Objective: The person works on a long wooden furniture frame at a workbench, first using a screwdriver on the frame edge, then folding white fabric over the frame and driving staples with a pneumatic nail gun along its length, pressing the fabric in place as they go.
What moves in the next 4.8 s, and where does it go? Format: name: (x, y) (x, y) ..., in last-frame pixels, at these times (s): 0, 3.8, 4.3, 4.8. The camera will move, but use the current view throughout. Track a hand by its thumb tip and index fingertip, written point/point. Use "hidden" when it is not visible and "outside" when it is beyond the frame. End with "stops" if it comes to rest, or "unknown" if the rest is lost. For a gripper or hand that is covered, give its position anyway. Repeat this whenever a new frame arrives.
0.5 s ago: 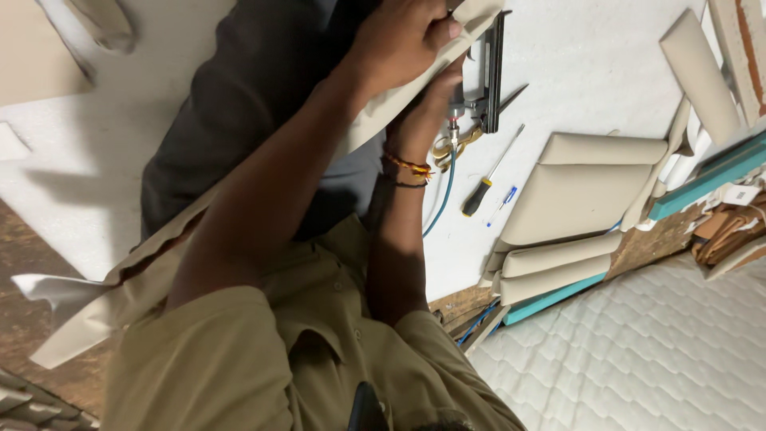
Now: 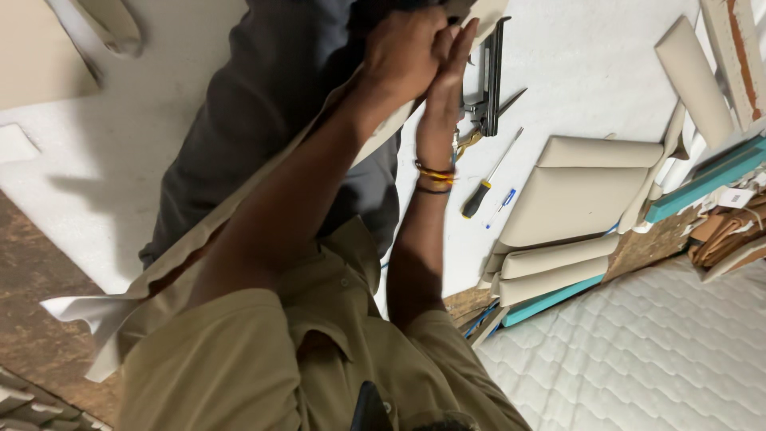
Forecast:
long wooden panel wrapped in beige fabric: (369, 141) (347, 108) (358, 136) (358, 134)
left hand: (456, 28)/(442, 31) (476, 63)/(447, 55) unknown

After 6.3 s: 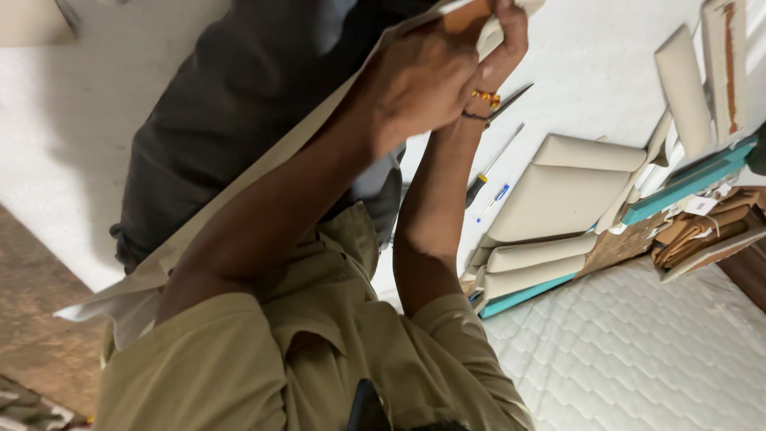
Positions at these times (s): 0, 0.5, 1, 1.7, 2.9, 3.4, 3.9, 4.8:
long wooden panel wrapped in beige fabric: (326, 117) (371, 118) (370, 117) (368, 120) (379, 106) (376, 108) (382, 95) (325, 86)
red and gray pneumatic staple gun: hidden hidden hidden (410, 210) (506, 204) (437, 212) (415, 207) (415, 207)
left hand: (475, 70)/(453, 77) (459, 16)/(431, 37) (449, 11)/(428, 27) (444, 18)/(421, 35) (435, 19)/(418, 27) (444, 11)/(420, 26) outside (475, 43)/(443, 42)
right hand: (493, 7)/(483, 3) (501, 60)/(493, 18) (452, 48)/(490, 16) (384, 216)/(393, 210) (505, 95)/(517, 90) (417, 208)/(447, 201) (451, 137)/(459, 130) outside

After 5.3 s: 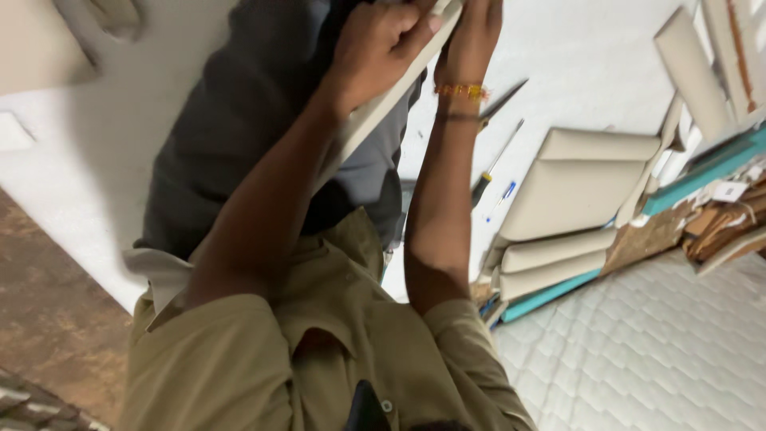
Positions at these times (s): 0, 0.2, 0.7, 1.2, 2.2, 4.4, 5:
long wooden panel wrapped in beige fabric: (371, 117) (376, 110) (361, 124) (370, 117) (377, 117) (381, 101) (361, 118)
red and gray pneumatic staple gun: (407, 194) (407, 194) (407, 194) (409, 214) (484, 94) (428, 202) (428, 202)
left hand: (440, 19)/(411, 39) (433, 15)/(409, 39) (418, 7)/(397, 39) (430, 18)/(403, 42) (423, 20)/(405, 37) outside/(426, 13) (411, 6)/(399, 15)
right hand: outside (431, 71)/(458, 38) (411, 64)/(448, 30) (419, 185)/(430, 188) (505, 93)/(512, 86) (480, 16)/outside (401, 59)/(448, 30)

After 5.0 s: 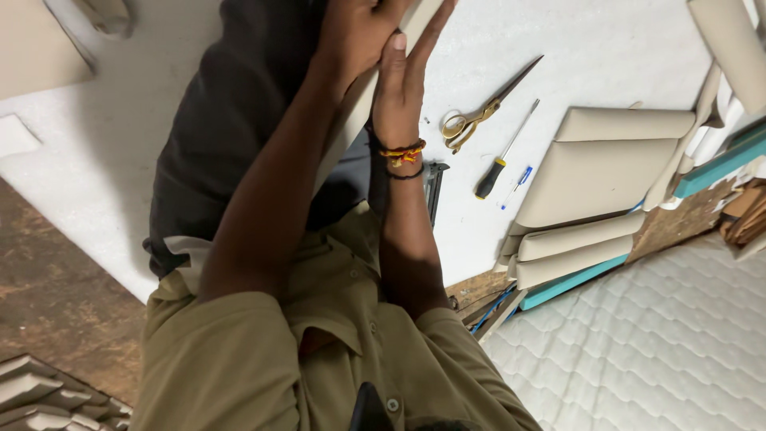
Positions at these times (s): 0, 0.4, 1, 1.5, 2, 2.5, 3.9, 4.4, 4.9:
long wooden panel wrapped in beige fabric: (361, 108) (368, 108) (378, 107) (376, 110) (382, 104) (377, 110) (368, 66) (363, 121) (372, 123)
red and gray pneumatic staple gun: (433, 186) (433, 186) (445, 208) (453, 97) (520, 107) (425, 199) (420, 198) (424, 195) (488, 183)
right hand: (398, 45)/(447, 10) (430, 125)/(451, 103) (432, 198)/(444, 189) (506, 87)/(513, 67) (523, 122)/(553, 75) (399, 198)/(408, 199) (337, 57)/outside (415, 206)/(417, 191) (479, 204)/(497, 182)

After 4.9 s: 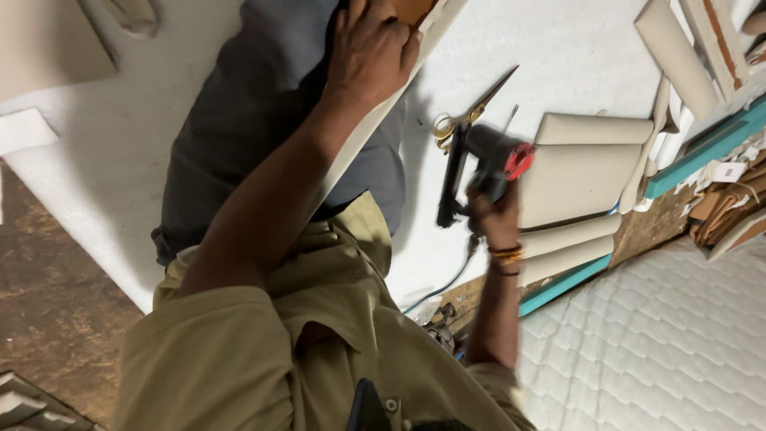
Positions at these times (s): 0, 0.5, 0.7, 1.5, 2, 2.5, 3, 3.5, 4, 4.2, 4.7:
long wooden panel wrapped in beige fabric: (376, 115) (374, 110) (373, 108) (354, 124) (363, 98) (363, 97) (361, 120) (362, 127) (367, 130) (368, 128) (359, 129)
red and gray pneumatic staple gun: (482, 168) (451, 63) (450, 61) (417, 199) (407, 196) (407, 196) (407, 196) (416, 198) (433, 142) (410, 129) (460, 196)
left hand: (419, 33)/(401, 42) (395, 40)/(386, 43) (395, 41)/(385, 43) (400, 55)/(373, 67) (382, 43)/(355, 60) (375, 50)/(360, 69) (395, 64)/(377, 72) (400, 76)/(374, 76) (378, 79)/(370, 79) (375, 81)/(373, 76) (395, 91)/(366, 89)
right hand: (475, 192)/(489, 172) (469, 102)/(473, 80) (477, 96)/(481, 83) (414, 202)/(411, 194) (341, 94)/(369, 63) (345, 103)/(403, 64) (414, 162)/(415, 142) (397, 212)/(410, 209) (457, 172)/(462, 153) (447, 152)/(453, 134) (450, 214)/(476, 195)

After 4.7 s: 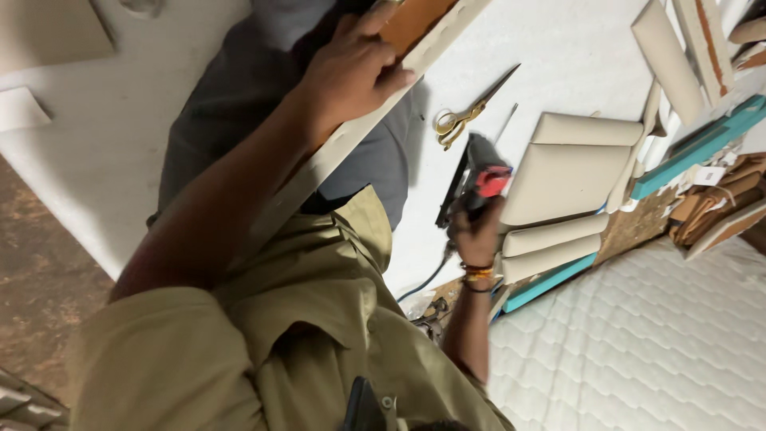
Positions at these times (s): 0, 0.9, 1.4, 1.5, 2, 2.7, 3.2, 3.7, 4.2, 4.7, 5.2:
long wooden panel wrapped in beige fabric: (371, 115) (365, 102) (362, 100) (368, 103) (363, 115) (361, 101) (367, 97) (370, 99) (352, 91) (386, 108) (390, 104)
red and gray pneumatic staple gun: (476, 186) (417, 204) (426, 219) (426, 219) (426, 219) (426, 202) (449, 125) (453, 117) (414, 201) (414, 207) (414, 217)
left hand: (410, 76)/(380, 73) (377, 67)/(358, 69) (376, 47)/(365, 64) (379, 55)/(371, 77) (375, 54)/(362, 56) (384, 64)/(361, 33) (376, 58)/(365, 23) (379, 60)/(368, 19) (362, 79)/(349, 59) (356, 174)/(370, 98) (352, 154)/(372, 78)
right hand: (456, 206)/(483, 187) (375, 206)/(399, 198) (422, 173)/(454, 151) (382, 151)/(436, 111) (367, 136)/(395, 89) (409, 215)/(414, 218) (450, 166)/(455, 140) (457, 157)/(465, 129) (389, 216)/(407, 207) (403, 173)/(412, 147) (493, 95)/(510, 81)

